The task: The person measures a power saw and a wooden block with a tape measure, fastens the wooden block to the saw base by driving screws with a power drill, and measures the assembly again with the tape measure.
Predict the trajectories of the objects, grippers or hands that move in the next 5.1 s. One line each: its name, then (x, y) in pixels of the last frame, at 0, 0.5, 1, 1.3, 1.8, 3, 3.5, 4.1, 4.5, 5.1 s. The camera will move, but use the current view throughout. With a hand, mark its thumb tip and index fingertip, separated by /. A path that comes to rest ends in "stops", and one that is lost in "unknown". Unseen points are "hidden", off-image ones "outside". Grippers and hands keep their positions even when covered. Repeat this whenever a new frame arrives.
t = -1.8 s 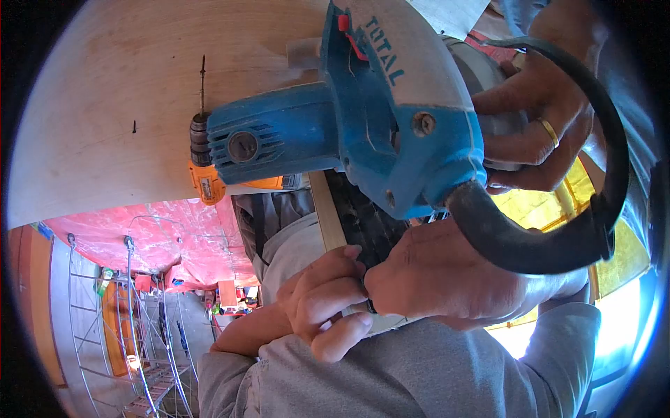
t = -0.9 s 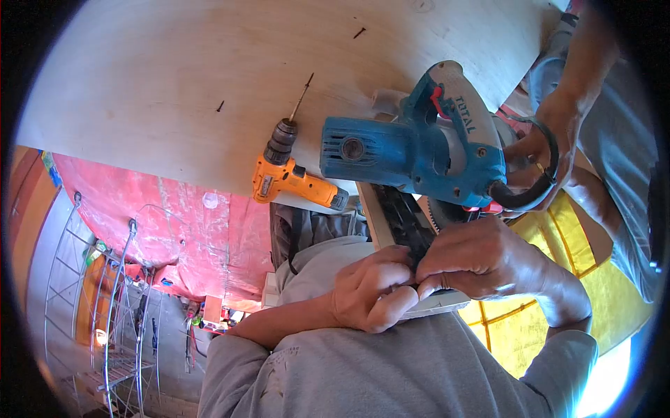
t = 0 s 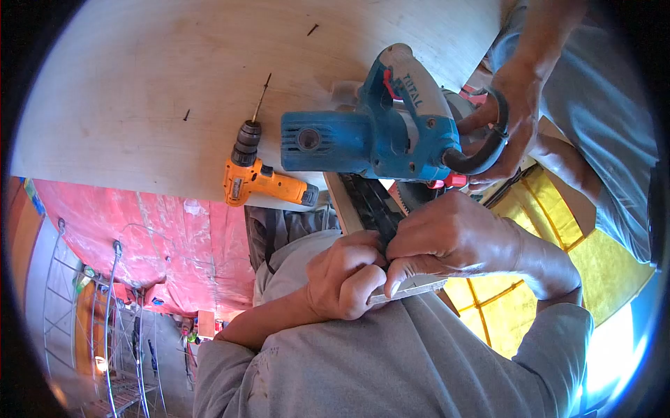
blue circular saw: (385, 146) (387, 147) (380, 148) (379, 167) (387, 196) (392, 222) (388, 223) (371, 192) (362, 191) (369, 190)
wooden block: (372, 251) (378, 271) (396, 285) (398, 288) stops
orange cordless drill: (249, 176) (249, 176) (249, 176) (249, 176) (244, 176) (379, 273) (514, 404) (593, 381) (565, 233) (565, 83)
left hand: (400, 274)/(378, 269) (411, 284)/(391, 255) (401, 281)/(394, 257) (413, 280)/(394, 258) (416, 280)/(393, 263) (420, 285)/(392, 271) (422, 290)/(392, 271) (425, 286)/(386, 258) (424, 286)/(385, 267) (420, 281)/(384, 275)
right hand: (397, 289)/(415, 262) (410, 314)/(404, 266) (407, 391)/(416, 365) (395, 302)/(383, 293) (276, 190)/(271, 154) (368, 287)/(372, 272) (487, 386)/(517, 365) (518, 380)/(614, 275) (512, 274)/(626, 169) unknown

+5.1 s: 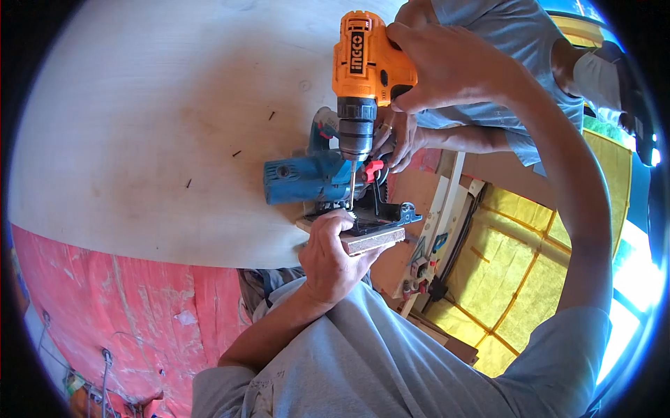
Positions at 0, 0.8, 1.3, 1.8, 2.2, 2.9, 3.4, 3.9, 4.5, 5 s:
orange cordless drill: (366, 71) (356, 82) (358, 84) (363, 83) (370, 83) (378, 81) (383, 76) (387, 82) stops
left hand: (385, 241)/(349, 221) (382, 243)/(353, 228) (383, 242)/(355, 226) (380, 243)/(355, 231) (379, 244)/(361, 225) stops
right hand: (407, 98)/(398, 40) (399, 117)/(396, 69) (400, 121)/(398, 72) (408, 118)/(406, 72) (406, 121)/(399, 67) (407, 112)/(406, 69) (414, 118)/(416, 70) (410, 117)/(410, 71) (413, 120)/(415, 77) (405, 121)/(409, 71)

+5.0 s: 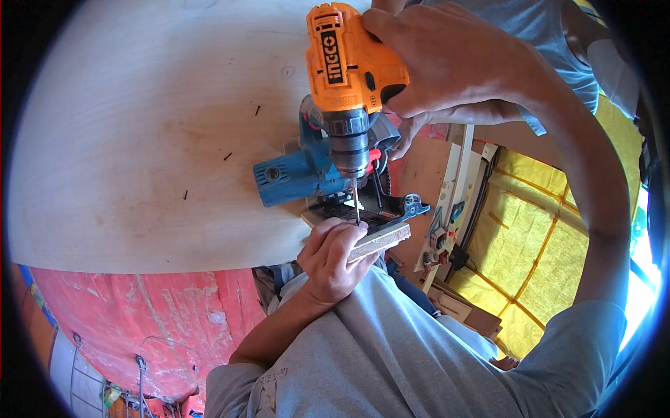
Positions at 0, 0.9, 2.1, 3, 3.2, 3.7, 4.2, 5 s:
blue circular saw: (316, 172) (317, 171) (321, 174) (321, 181) (321, 186) (335, 217) (392, 201) (403, 196)
wooden block: (377, 242) (377, 242) (376, 242) (356, 241) (352, 243) (367, 239) (376, 245) (386, 247)
orange cordless drill: (349, 71) (338, 89) (377, 67) (436, 77) (461, 77) (429, 47) (388, 6) (388, 6)
left hand: (377, 241)/(362, 225) (379, 243)/(361, 227) (381, 241)/(362, 226) (369, 247)/(353, 224) (363, 247)/(353, 230) (374, 245)/(351, 226) (375, 248)/(355, 227) (394, 232)/(428, 206)
right hand: (389, 112)/(389, 45) (391, 107)/(384, 50) (428, 111)/(427, 38) (478, 157)/(502, 81) (491, 159)/(521, 89) (478, 152)/(511, 78) (417, 268)/(427, 260) (389, 220)/(390, 212)

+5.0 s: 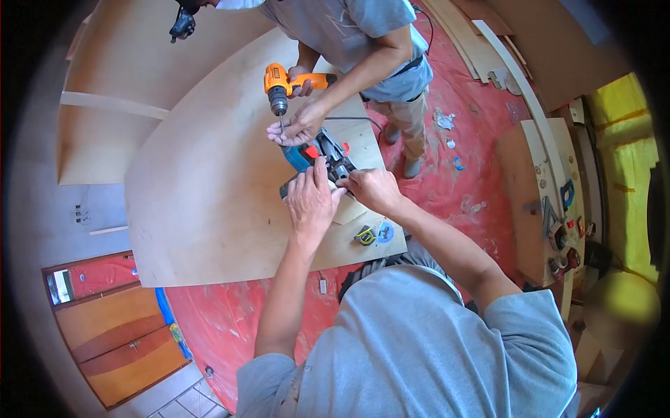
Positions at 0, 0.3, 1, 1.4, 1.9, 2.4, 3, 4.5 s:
blue circular saw: (327, 162) (320, 171) (329, 182) (329, 175) (332, 179) (336, 178) (337, 175) (332, 170)
wooden block: (343, 206) (340, 216) (339, 221) (341, 216) stops
yellow and black tape measure: (365, 236) (365, 236) (381, 206) (393, 183) (352, 150) (350, 160) (368, 142) (425, 147)
left hand: (340, 190)/(321, 156) (340, 186)/(316, 159) (339, 180)/(315, 164) (339, 179)/(318, 154) (339, 179)/(329, 148) (336, 179)/(328, 158) (339, 178)/(335, 152) (341, 185)/(343, 165)
right hand: (340, 185)/(355, 183) (335, 176)/(350, 187) (367, 253)/(354, 240) (385, 198)/(383, 179) (351, 168)/(337, 139) (358, 173)/(337, 150) (362, 155)/(354, 147) (410, 152)/(408, 148)

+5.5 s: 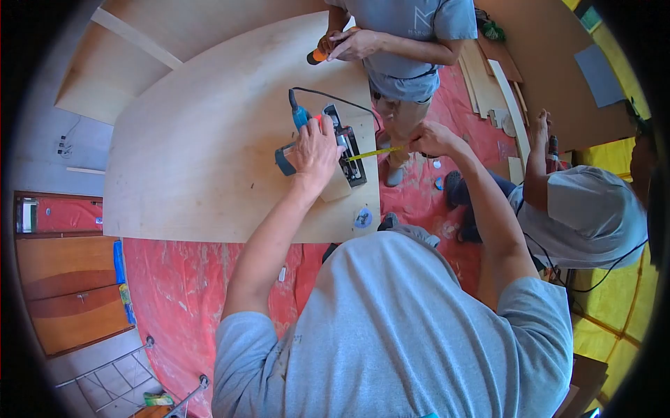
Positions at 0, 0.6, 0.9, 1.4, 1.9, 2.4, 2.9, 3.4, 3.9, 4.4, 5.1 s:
blue circular saw: (333, 138) (335, 141) (330, 141) (333, 142) (337, 142) (335, 143) (338, 143) (341, 143) (344, 145) stops
yellow and black tape measure: (421, 146) (398, 148) (377, 152) (374, 152) (373, 153) (374, 153) (373, 155) stops
left hand: (341, 150)/(326, 117) (341, 150)/(330, 118) (342, 150)/(329, 121) (343, 150)/(338, 116) (341, 148)/(354, 116) (338, 146)/(356, 127) (340, 147)/(355, 126) (338, 147)/(351, 126) stops
right hand: (410, 147)/(411, 145) (384, 152)/(385, 150) (361, 159)/(362, 156) stops

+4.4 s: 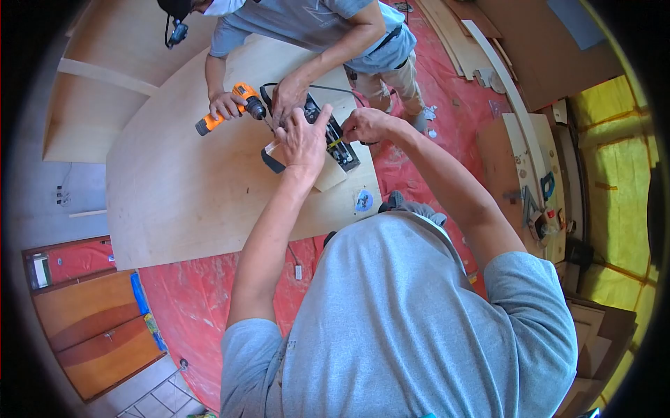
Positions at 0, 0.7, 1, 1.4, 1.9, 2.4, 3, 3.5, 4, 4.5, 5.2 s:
yellow and black tape measure: (363, 138) (364, 135) (364, 137) (363, 139) (364, 142) (364, 141) (365, 141) (364, 141) (363, 141) (365, 141) (384, 162)
right hand: (346, 141)/(347, 140) (348, 141)/(344, 139) (348, 142)/(345, 140) (346, 144)/(346, 142) (345, 145)/(347, 144) (344, 145)/(347, 144) (345, 145)/(346, 144) (344, 145)/(347, 144) (345, 145)/(346, 143) (345, 146)/(347, 144) (364, 162)/(363, 159)

